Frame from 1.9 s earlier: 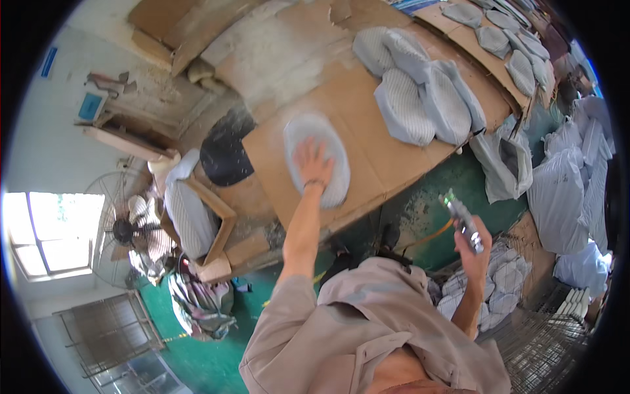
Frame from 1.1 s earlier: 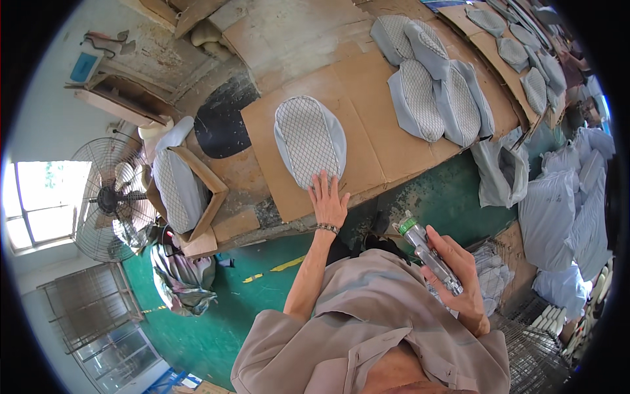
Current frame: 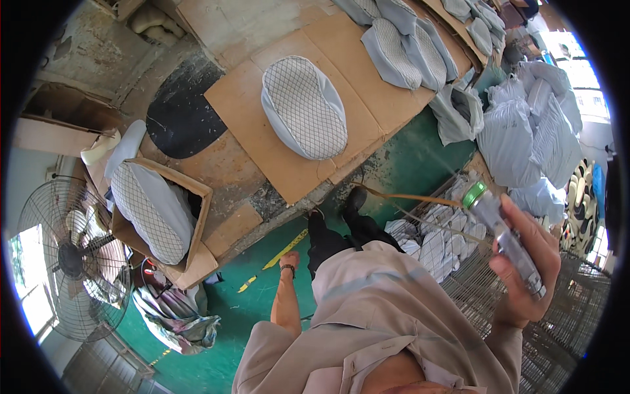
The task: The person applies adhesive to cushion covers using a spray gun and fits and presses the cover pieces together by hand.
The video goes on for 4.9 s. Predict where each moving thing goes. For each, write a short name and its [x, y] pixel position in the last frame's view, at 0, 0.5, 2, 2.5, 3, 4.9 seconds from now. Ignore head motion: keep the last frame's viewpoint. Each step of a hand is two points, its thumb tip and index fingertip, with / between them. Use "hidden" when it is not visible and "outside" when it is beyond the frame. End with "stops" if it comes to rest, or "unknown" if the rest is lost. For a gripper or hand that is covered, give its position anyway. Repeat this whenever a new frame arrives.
metal spray gun with green collar: [502, 236] [490, 264] [520, 242] [511, 246] [520, 235] [502, 165]
grey quilted cushion cover: [303, 106] [303, 106] [303, 106] [303, 106] [303, 106] [291, 69]
left hand: [294, 255]/[297, 252] [302, 237]/[302, 235] [311, 242]/[312, 239] [316, 240]/[314, 238] [317, 231]/[316, 229] [267, 100]/[269, 107]
right hand: [497, 259]/[517, 190] [484, 300]/[492, 232] [510, 271]/[511, 222] [524, 258]/[508, 221] [521, 249]/[518, 213] [513, 183]/[499, 147]

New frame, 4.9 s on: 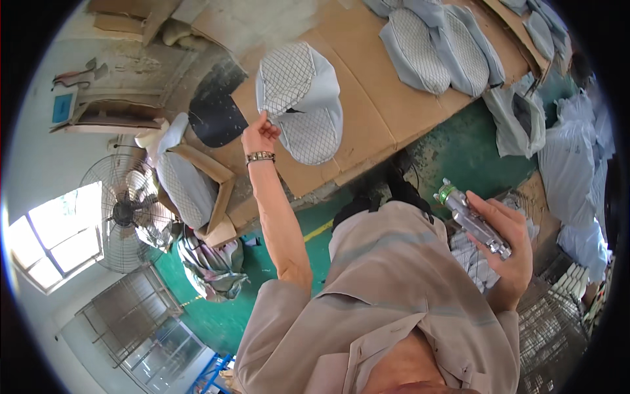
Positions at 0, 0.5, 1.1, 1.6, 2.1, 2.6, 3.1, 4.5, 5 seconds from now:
metal spray gun with green collar: [472, 221] [474, 219] [484, 209] [495, 184] [460, 201] [355, 258] [289, 289] [357, 320] [382, 321]
grey quilted cushion cover: [293, 81] outside outside [451, 0] [451, 0] [451, 0] [451, 0] hidden hidden
left hand: [261, 117]/[263, 122] outside outside [451, 46]/[448, 48] [325, 143]/[308, 132] [334, 149]/[317, 136] [328, 214]/[327, 209] [323, 231]/[325, 229] [328, 228]/[329, 228]
right hand: [484, 248]/[473, 196] [481, 239]/[482, 193] [484, 229]/[494, 192] [499, 203]/[501, 168] [475, 225]/[459, 160] [354, 278]/[359, 224] [276, 310]/[305, 261] [350, 332]/[373, 295] [376, 333]/[396, 293]

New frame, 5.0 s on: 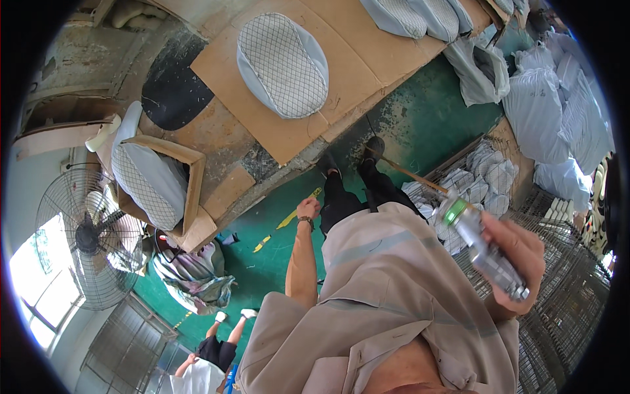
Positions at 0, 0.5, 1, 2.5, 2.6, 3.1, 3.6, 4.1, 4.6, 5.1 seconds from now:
metal spray gun with green collar: [484, 250] [510, 242] [506, 241] [437, 132] [438, 124] [447, 148] [454, 171] [470, 172] [494, 193] [485, 203]
left hand: [314, 198]/[315, 197] [296, 159]/[298, 157] [282, 112]/[282, 119] [373, 89]/[368, 93] [385, 108]/[379, 111] [442, 235]/[435, 240] [374, 131]/[375, 128] [291, 132]/[288, 133] [281, 118]/[279, 124] [275, 122]/[276, 124]
right hand: [481, 269]/[490, 208] [498, 268]/[503, 211] [502, 261]/[511, 198] [428, 157]/[438, 143] [427, 148]/[436, 143] [435, 121]/[442, 116] [446, 193]/[468, 152] [467, 186]/[467, 139] [505, 216]/[490, 168] [495, 231]/[472, 188]

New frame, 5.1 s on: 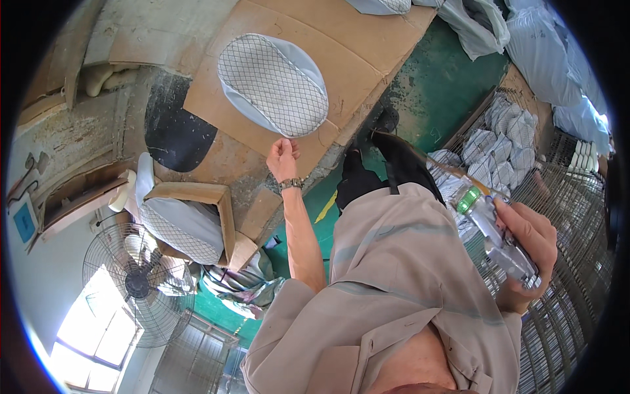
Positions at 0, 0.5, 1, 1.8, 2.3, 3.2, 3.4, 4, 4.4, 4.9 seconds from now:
metal spray gun with green collar: [497, 238] [519, 229] [556, 172] [528, 138] [520, 134] [512, 121] [518, 119] [526, 109] [523, 102] [521, 86]
grey quilted cushion cover: [273, 85] [273, 85] [274, 81] [264, 47] [264, 44] outside hidden hidden outside outside
left hand: [286, 140]/[287, 141] [287, 132]/[288, 136] [285, 138]/[283, 144] [226, 87]/[230, 93] [227, 89]/[227, 98] unknown
right hand: [499, 278]/[488, 212] [519, 249]/[518, 188] [575, 205]/[543, 136] [538, 164]/[521, 108] [528, 156]/[517, 104] [519, 140]/[513, 100] [524, 140]/[519, 100] [530, 126]/[528, 93] [530, 123]/[527, 90] [530, 106]/[520, 68]

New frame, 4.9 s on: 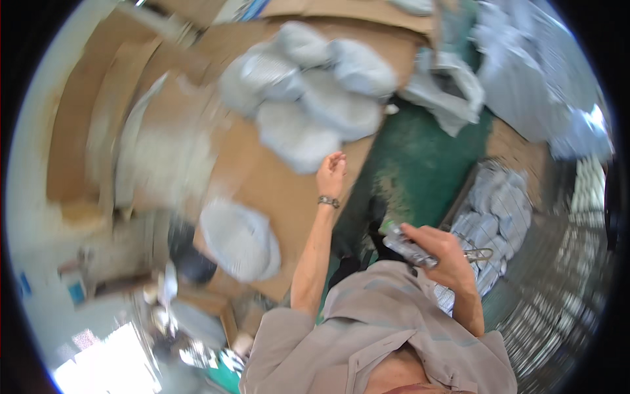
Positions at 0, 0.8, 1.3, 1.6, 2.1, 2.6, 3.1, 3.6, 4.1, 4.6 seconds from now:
metal spray gun with green collar: [409, 246] [324, 299] [300, 316] [283, 337] [273, 360] [266, 362] [240, 378] [256, 383] [274, 384] [301, 387]
grey quilted cushion cover: [239, 239] [219, 264] [249, 242] [255, 227] [251, 232] stops
left hand: [343, 159]/[340, 152] [245, 256]/[246, 261] [265, 257]/[269, 261] [271, 248]/[273, 252] [252, 214]/[225, 205] [285, 232]/[265, 222] [286, 232]/[267, 223] [304, 260]/[282, 248] [309, 287]/[309, 283] [319, 296]/[319, 295]
right hand: [424, 260]/[408, 228] [331, 308]/[310, 285] [311, 322]/[287, 301] [291, 348]/[273, 321] [281, 371]/[264, 346] [273, 368]/[255, 344] [241, 388]/[237, 359] [257, 390]/[254, 370] outside/[277, 369] outside/[308, 368]

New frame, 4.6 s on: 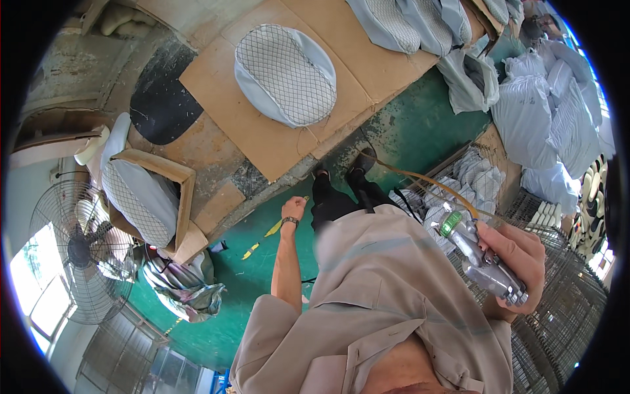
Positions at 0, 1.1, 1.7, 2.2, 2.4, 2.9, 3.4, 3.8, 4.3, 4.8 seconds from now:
metal spray gun with green collar: [480, 256] [508, 240] [504, 236] [528, 194] [540, 179] [529, 166] [525, 166] [516, 157] [502, 145] [500, 145]
grey quilted cushion cover: [285, 75] [285, 75] [285, 75] [285, 75] [285, 76] [310, 2] outside outside outside outside
left hand: [305, 199]/[303, 198] [294, 119]/[295, 126] [295, 123]/[296, 128] [291, 128]/[292, 134] [290, 127]/[290, 133] [272, 0]/outside unknown
right hand: [486, 292]/[489, 216] [502, 274]/[512, 207] [495, 270]/[512, 192] [549, 225]/[521, 175] [555, 215]/[531, 163] [536, 192]/[527, 144] [522, 181]/[528, 144] [515, 172]/[519, 137] [500, 159]/[502, 125] [497, 156]/[499, 125]

